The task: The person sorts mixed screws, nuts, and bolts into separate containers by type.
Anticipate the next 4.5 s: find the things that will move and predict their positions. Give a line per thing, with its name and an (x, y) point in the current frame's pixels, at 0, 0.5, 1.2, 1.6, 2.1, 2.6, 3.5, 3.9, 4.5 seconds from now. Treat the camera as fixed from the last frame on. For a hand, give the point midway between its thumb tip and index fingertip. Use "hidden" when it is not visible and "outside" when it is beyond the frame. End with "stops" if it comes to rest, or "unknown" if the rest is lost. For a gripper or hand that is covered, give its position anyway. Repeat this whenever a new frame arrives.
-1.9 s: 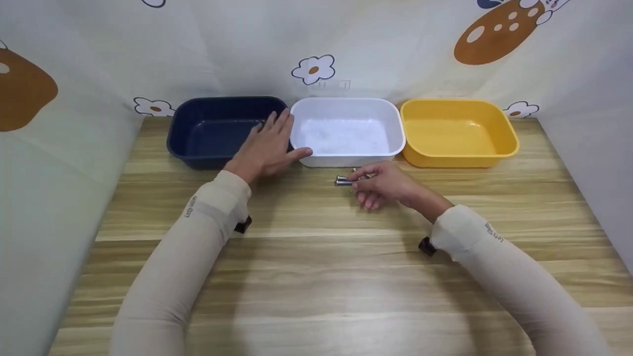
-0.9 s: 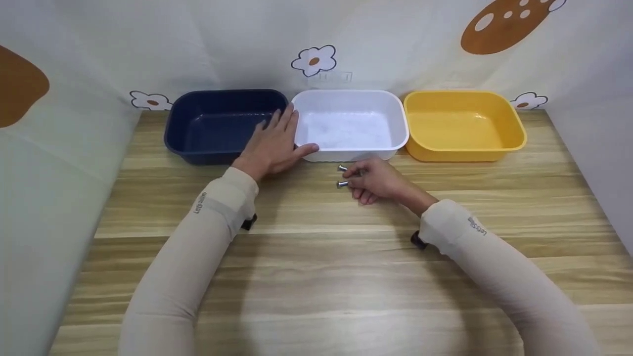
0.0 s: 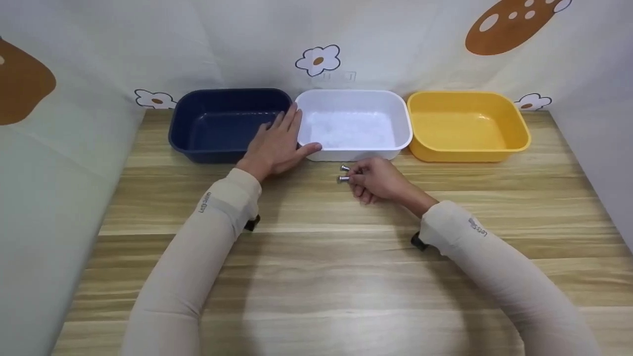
silver bolt: (345, 179) (344, 173) (345, 158) (346, 131) (341, 114) (357, 145) stops
right hand: (344, 184) (345, 177) (347, 162) (348, 137) (343, 120) (342, 124) (339, 120) (338, 115) (338, 132)

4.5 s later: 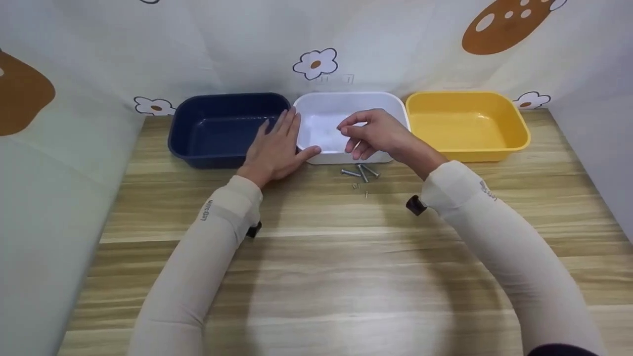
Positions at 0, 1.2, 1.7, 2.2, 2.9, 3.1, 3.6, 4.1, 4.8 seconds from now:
silver bolt: (351, 173) (348, 172) (346, 179) (345, 179) (351, 169) (354, 153) (358, 121) (359, 119) (363, 145)
right hand: (336, 135) (343, 178) (345, 185) (344, 184) (352, 173) (355, 160) (357, 128) stops

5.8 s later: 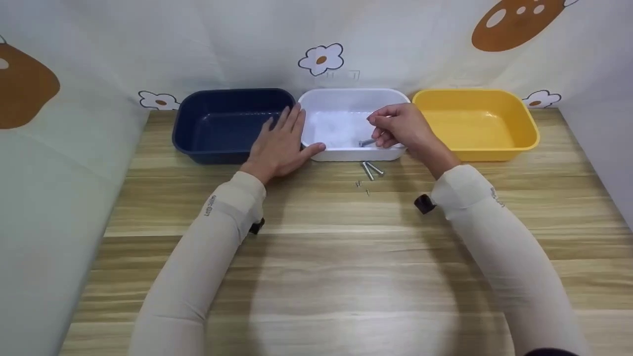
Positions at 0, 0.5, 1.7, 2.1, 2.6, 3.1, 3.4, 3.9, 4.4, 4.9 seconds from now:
silver bolt: (375, 168) (375, 168) (375, 168) (372, 169) (370, 170) (368, 165) (371, 154) (371, 123) (364, 120) (364, 122)
right hand: (365, 124) (370, 137) (374, 173) (371, 178) (373, 177) (373, 169) (375, 158) (374, 128) (367, 122) (364, 122)

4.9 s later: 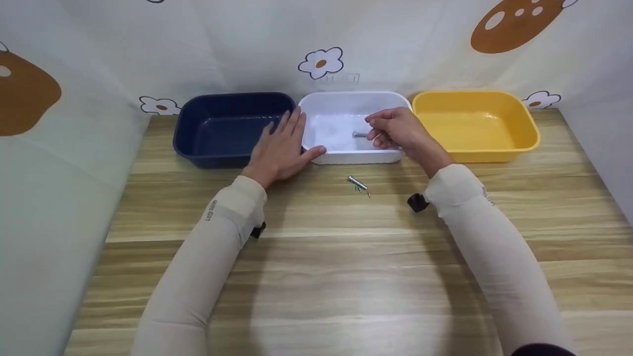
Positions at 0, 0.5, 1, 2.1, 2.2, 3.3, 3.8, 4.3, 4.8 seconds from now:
silver bolt: (357, 183) (357, 183) (357, 183) (357, 183) (357, 183) (354, 187) (353, 184) (357, 161) (370, 132)
right hand: (365, 125) (364, 124) (366, 128) (358, 180) (355, 181) (351, 190) (351, 187) (358, 166) (367, 137)

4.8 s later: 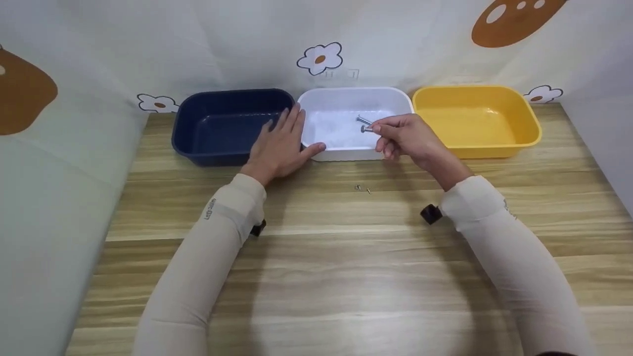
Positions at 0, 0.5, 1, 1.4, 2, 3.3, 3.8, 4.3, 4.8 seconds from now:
silver bolt: (369, 129) (367, 112) (371, 144) stops
right hand: (367, 133) (365, 117) (363, 119) (360, 121) (361, 120) (361, 118) (371, 109) (431, 94) (486, 99)

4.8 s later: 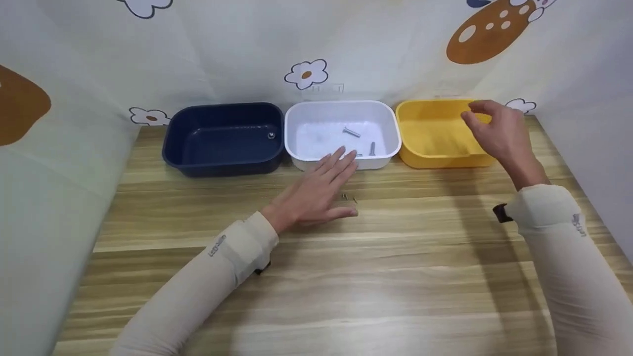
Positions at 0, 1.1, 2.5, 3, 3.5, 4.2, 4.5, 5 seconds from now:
bunch of small dark screws: (348, 198) (348, 198) (348, 198) (348, 198) (349, 199) (352, 199) (374, 179) hidden
left hand: (353, 190) (341, 210) (345, 196) (342, 202) (342, 204) (346, 202) (370, 182) (411, 149)

